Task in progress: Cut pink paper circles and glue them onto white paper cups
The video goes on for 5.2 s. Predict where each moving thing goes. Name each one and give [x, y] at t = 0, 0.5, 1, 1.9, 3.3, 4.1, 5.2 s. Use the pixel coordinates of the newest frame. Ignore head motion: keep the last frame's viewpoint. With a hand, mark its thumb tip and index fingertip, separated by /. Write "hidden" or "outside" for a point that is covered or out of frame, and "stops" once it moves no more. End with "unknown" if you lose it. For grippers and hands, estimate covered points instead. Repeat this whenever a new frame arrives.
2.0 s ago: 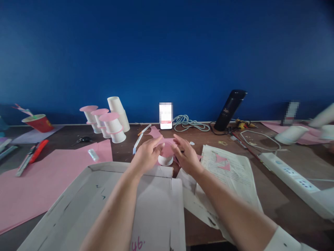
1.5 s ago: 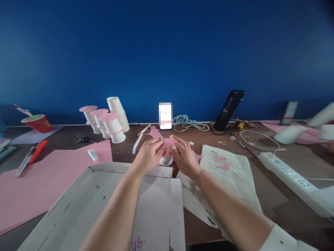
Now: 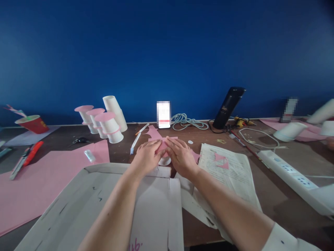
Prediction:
left hand: [165, 149]/[165, 142] [165, 149]/[164, 141] [164, 149]/[164, 141] [165, 162]/[154, 137] [164, 161]/[163, 149] [165, 162]/[164, 152] unknown
right hand: [169, 148]/[164, 140] [168, 149]/[163, 141] [167, 149]/[163, 141] [177, 144]/[178, 128] [157, 160]/[156, 146] [158, 159]/[157, 148] [175, 145]/[179, 128]

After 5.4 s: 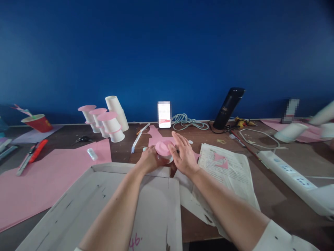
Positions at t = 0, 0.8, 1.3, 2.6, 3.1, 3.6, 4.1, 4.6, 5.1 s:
left hand: [167, 160]/[163, 152] [166, 163]/[160, 144] [169, 160]/[166, 138] [161, 160]/[157, 135] [149, 150]/[150, 135] [149, 135]/[154, 138] [154, 139]/[154, 147] [157, 144]/[153, 148] [156, 141]/[154, 146]
right hand: [170, 146]/[172, 132] [166, 149]/[173, 131] [164, 150]/[168, 136] [160, 155]/[174, 132] [161, 158]/[174, 134] [164, 154]/[177, 128] [165, 154]/[176, 129] stops

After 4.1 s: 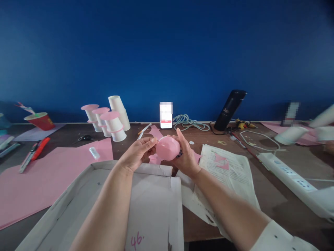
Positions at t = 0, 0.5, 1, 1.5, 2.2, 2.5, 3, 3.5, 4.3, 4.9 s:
left hand: [157, 138]/[156, 147] [160, 144]/[155, 147] [159, 141]/[157, 146] [163, 146]/[159, 145] [162, 144]/[159, 146] [162, 144]/[158, 146] [162, 145]/[158, 147] [162, 145]/[159, 148] [160, 146]/[158, 147] [159, 144]/[159, 139]
right hand: [167, 154]/[178, 129] [167, 154]/[177, 129] [167, 153]/[178, 129] [168, 153]/[180, 129] [163, 160]/[176, 132] [163, 161]/[175, 133] [163, 162]/[173, 134] [164, 155]/[174, 131] [157, 162]/[158, 145] [162, 155]/[168, 137]

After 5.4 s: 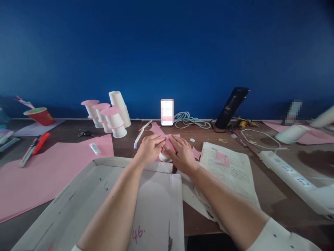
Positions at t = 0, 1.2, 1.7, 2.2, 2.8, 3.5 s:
short white cup with pink circle top: [165, 151] [165, 151] [167, 148] [169, 144] [153, 131] [133, 127]
left hand: [163, 142]/[166, 139] [154, 134]/[155, 134] [162, 153]/[158, 137] [170, 156]/[169, 140] [158, 135]/[153, 128] [139, 130]/[130, 131]
right hand: [166, 147]/[167, 136] [175, 142]/[179, 126] [164, 160]/[176, 130] [167, 155]/[177, 129] [166, 151]/[177, 129] [167, 155]/[167, 137]

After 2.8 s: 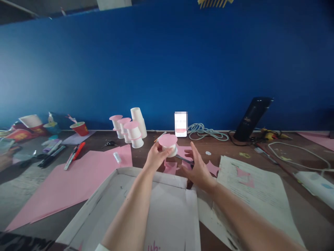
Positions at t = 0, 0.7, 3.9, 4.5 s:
short white cup with pink circle top: [168, 144] [150, 139] hidden [122, 138]
left hand: [173, 148]/[168, 141] [155, 142]/[147, 142] unknown
right hand: [181, 164]/[192, 142] [181, 168]/[181, 150] [181, 168]/[178, 154] [180, 168]/[177, 155]

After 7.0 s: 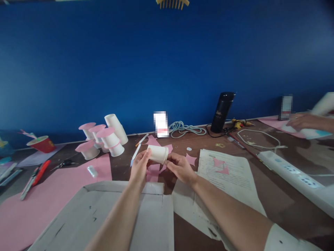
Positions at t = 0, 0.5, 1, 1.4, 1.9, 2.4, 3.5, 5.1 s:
white paper cup: [157, 154] [148, 151] [150, 150] [151, 150] [140, 146] hidden [139, 147] [137, 145]
white paper cup: [167, 155] [162, 154] [191, 138] [204, 140] stops
black-handled scissors: [161, 159] [161, 159] [161, 159] [161, 159] [171, 162] [174, 157] [183, 150] hidden
pink paper sheet with circular cutouts: [153, 142] [153, 142] [153, 142] [153, 142] [153, 142] [153, 142] [153, 142] [175, 160]
left hand: [150, 150]/[153, 150] [141, 147]/[142, 148] [144, 149]/[142, 148] [144, 148]/[143, 146] [137, 147]/[135, 146] unknown
right hand: [165, 161]/[163, 162] [169, 158]/[168, 158] [194, 140]/[192, 140] [191, 143]/[189, 142] [179, 166]/[174, 161] [177, 162]/[176, 155] [182, 153]/[182, 148] [180, 147]/[174, 147]

